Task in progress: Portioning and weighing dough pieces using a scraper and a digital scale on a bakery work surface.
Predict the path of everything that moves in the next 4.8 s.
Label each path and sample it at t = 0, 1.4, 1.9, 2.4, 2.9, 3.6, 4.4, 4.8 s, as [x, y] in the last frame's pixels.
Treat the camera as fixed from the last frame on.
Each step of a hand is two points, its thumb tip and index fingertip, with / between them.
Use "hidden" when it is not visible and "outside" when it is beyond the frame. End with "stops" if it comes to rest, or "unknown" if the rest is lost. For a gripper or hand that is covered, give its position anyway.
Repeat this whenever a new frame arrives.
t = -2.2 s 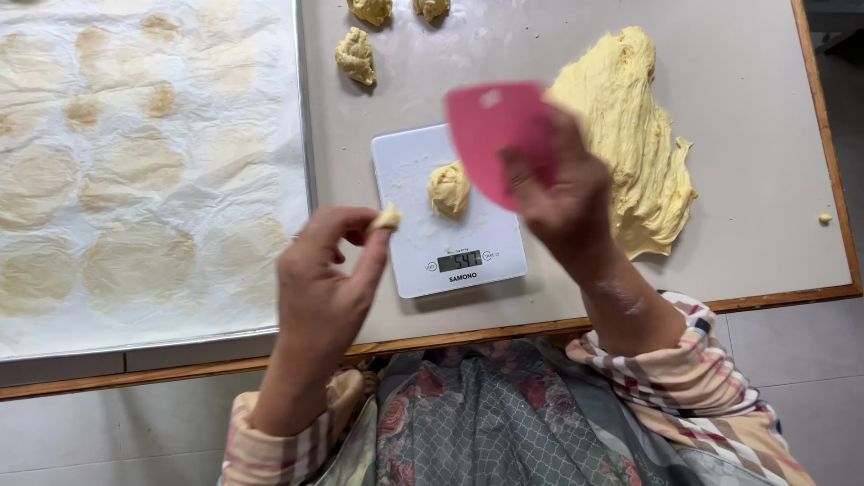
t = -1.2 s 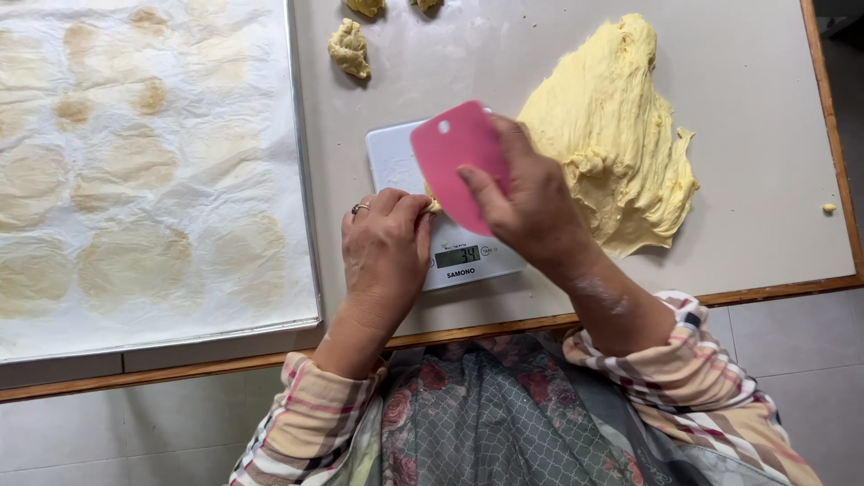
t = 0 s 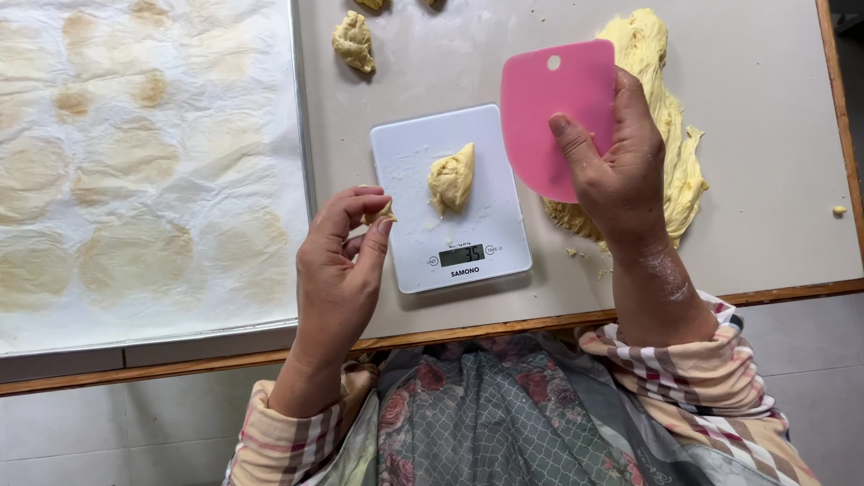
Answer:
pink plastic dough scraper: [558, 119] outside [837, 104] [670, 7] [697, 129] [551, 157] outside [825, 230]
large yellow dough mass: [651, 135] [651, 135] [651, 135] [629, 141] [645, 175] [641, 174] [767, 170] [710, 188]
left hand: [386, 222]/[387, 205] [438, 45]/[446, 40] [573, 145]/[588, 139] [626, 217]/[621, 174] [681, 237]/[701, 199] [682, 231]/[685, 212] [702, 240]/[731, 173] [643, 250]/[648, 245]
right hand: [560, 117]/[582, 73] outside [854, 97]/outside [672, 1]/outside [752, 127]/[709, 115] [576, 127]/[548, 154] outside [837, 247]/[834, 235]

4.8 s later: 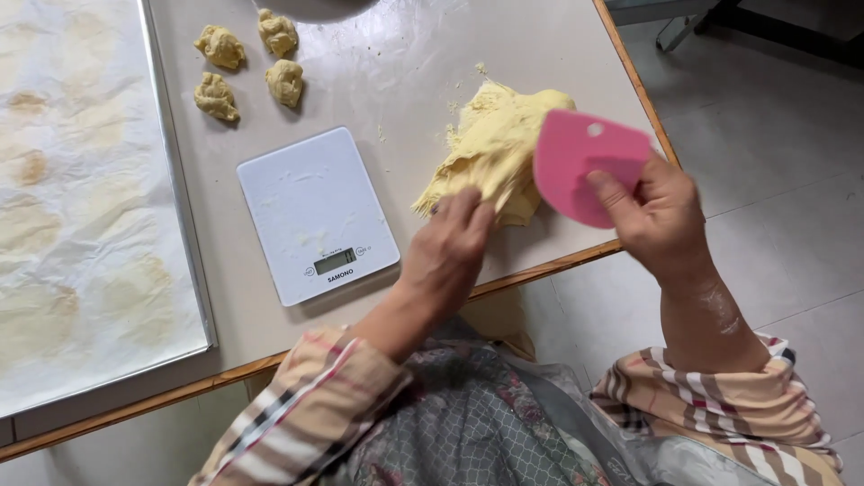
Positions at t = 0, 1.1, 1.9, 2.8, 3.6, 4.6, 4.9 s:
pink plastic dough scraper: [589, 166] [512, 139] [315, 156] [364, 106] [427, 163] [333, 171] [362, 126]
large yellow dough mass: [497, 151] [478, 136] stops
small yellow dough portion: hidden [291, 182] [298, 201] [306, 192] [306, 192] [300, 200] [286, 188]
left hand: [482, 219]/[482, 213] [292, 226]/[261, 178] [319, 208]/[228, 133] [258, 222]/[246, 185] [425, 211]/[416, 205] [321, 220]/[305, 201] [270, 216]/[247, 189]
right hand: [600, 177]/[597, 169] [508, 129]/[507, 105] [313, 145]/[323, 123] [366, 99]/[378, 72] [429, 159]/[434, 127] [331, 154]/[339, 130] [371, 108]/[382, 85]

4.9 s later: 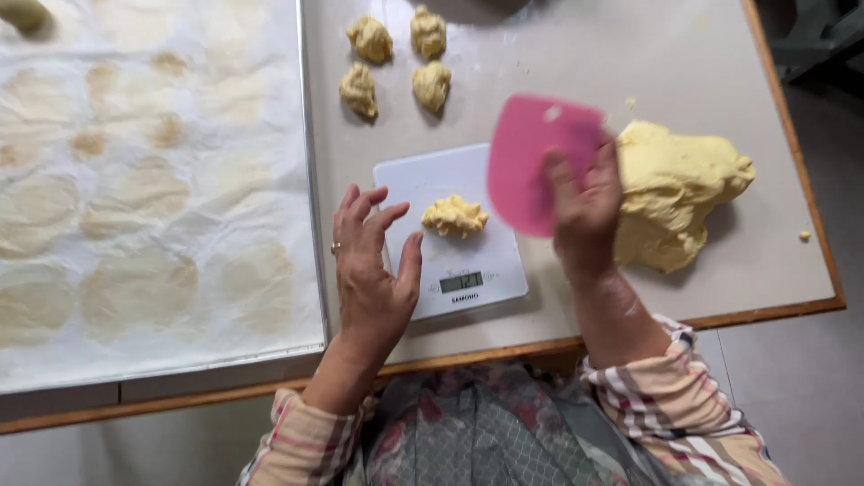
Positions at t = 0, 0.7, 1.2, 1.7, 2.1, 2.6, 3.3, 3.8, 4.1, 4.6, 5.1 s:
pink plastic dough scraper: [543, 162] [556, 157] [659, 175] [596, 232] [607, 250] [479, 200] [554, 186] [517, 202] [449, 231] [809, 219] [791, 243]
small yellow dough portion: [454, 216] [454, 216] [454, 216] [454, 216] [454, 216] [454, 216] [454, 216] [454, 216] [418, 242] [522, 24] [500, 39]
left hand: [418, 236]/[405, 205] [408, 232]/[412, 212] [492, 242]/[493, 224] [560, 254]/[563, 263] [608, 296]/[593, 290] [444, 246]/[443, 224] [396, 232]/[381, 193] [455, 257]/[399, 203] [447, 257]/[381, 207] [510, 29]/[514, 25] [625, 228]/[562, 183]
right hand: [561, 146]/[578, 125] [566, 148]/[584, 127] [667, 164]/[698, 133] [609, 234]/[607, 194] [610, 243]/[606, 209] [489, 181]/[492, 163] [570, 163]/[575, 154] [520, 186]/[530, 169] [445, 214]/[447, 184] [842, 222]/outside [821, 235]/[839, 221]

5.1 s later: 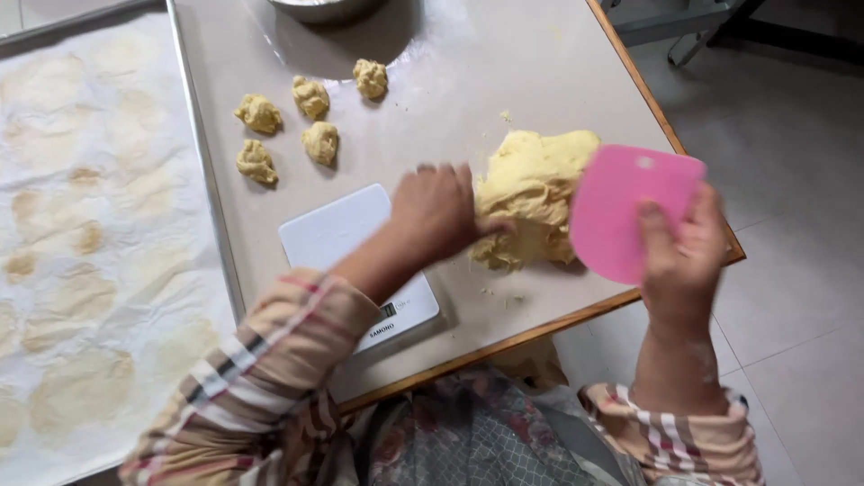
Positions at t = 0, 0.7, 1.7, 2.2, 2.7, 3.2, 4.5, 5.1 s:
pink plastic dough scraper: [632, 212] [473, 233] [377, 218] [392, 197] [433, 166] [432, 168] [475, 221] [365, 224]
small yellow dough portion: hidden hidden [346, 253] [328, 259] stops
left hand: [516, 226]/[456, 197] [483, 259]/[467, 246] [364, 273]/[338, 238] [283, 326]/[254, 298] [293, 308]/[282, 292] [314, 303]/[307, 290] [459, 268]/[451, 257] [361, 297]/[307, 247]
right hand: [649, 200]/[665, 184] [480, 235]/[489, 228] [380, 203]/[382, 187] [397, 190]/[407, 165] [446, 161]/[461, 133] [440, 163]/[453, 136] [477, 212]/[490, 195] [363, 206]/[371, 200]

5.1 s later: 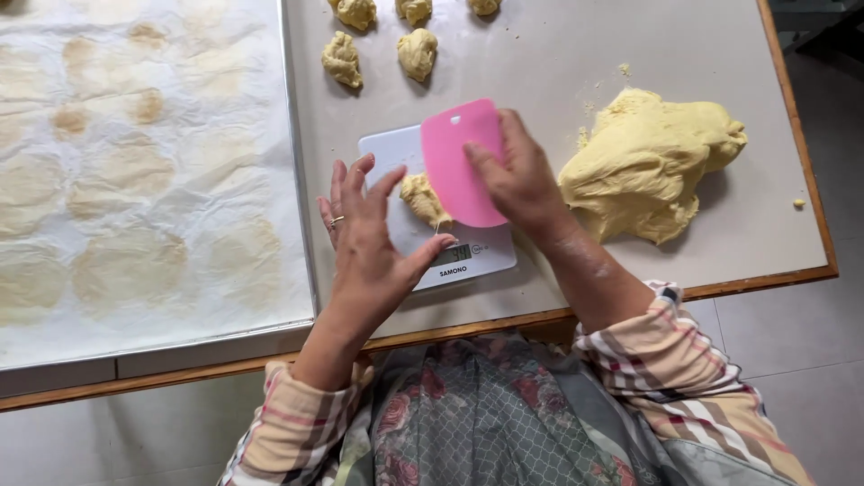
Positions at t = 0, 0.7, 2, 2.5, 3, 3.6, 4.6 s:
pink plastic dough scraper: [466, 162] [551, 112] [422, 174] [564, 120] [562, 131] [522, 156] [530, 155]
small yellow dough portion: [424, 198] [424, 198] [424, 198] [424, 198] [424, 198] [424, 198] [411, 172]
tiny dough scrap: hidden hidden [410, 202] [374, 205] [376, 202] [378, 181] [368, 141]
left hand: [449, 240]/[405, 174] [383, 206]/[379, 184] [416, 211]/[405, 205] [379, 223]/[377, 201] [378, 217]/[376, 194] [412, 229]/[365, 170] [425, 189]/[353, 134]
right hand: [471, 142]/[478, 137] [565, 102]/[579, 80] [428, 164]/[429, 125] [577, 114]/[602, 92] [576, 119]/[589, 104] [531, 135]/[534, 118] [554, 163]/[578, 129]

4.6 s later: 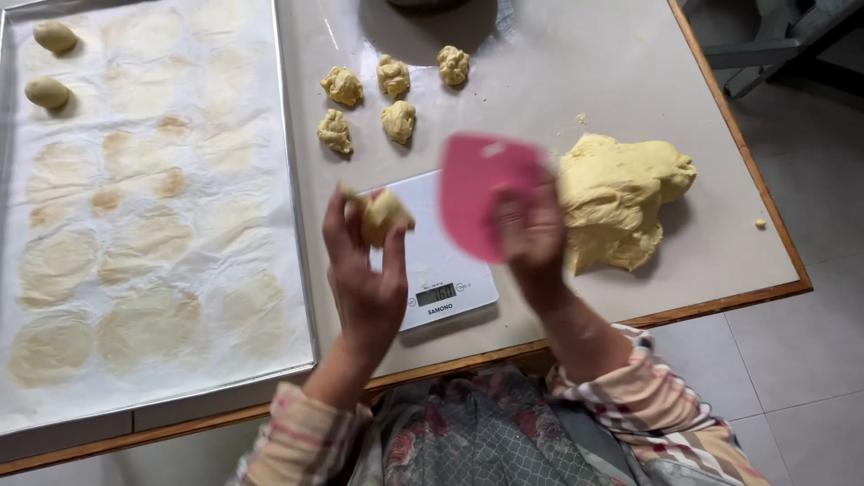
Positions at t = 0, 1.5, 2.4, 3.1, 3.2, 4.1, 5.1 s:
pink plastic dough scraper: [491, 194] [542, 191] [557, 198] [468, 191] [473, 184] [506, 160] [389, 199]
small yellow dough portion: [386, 216] [461, 114] stops
small yellow dough portion: hidden [532, 228] [399, 234] [422, 234] [421, 233] [420, 225] [395, 243]
left hand: [400, 230]/[336, 188] [531, 249]/[523, 235] [414, 246]/[392, 219] [387, 252]/[378, 240] [375, 252]/[368, 240] [360, 254]/[375, 213] [395, 256]/[394, 254]
right hand: [512, 200]/[530, 170] [540, 213]/[556, 193] [567, 191]/[582, 169] [477, 173]/[480, 164] [481, 168]/[483, 156] [518, 152]/[527, 138] [398, 220]/[403, 185]

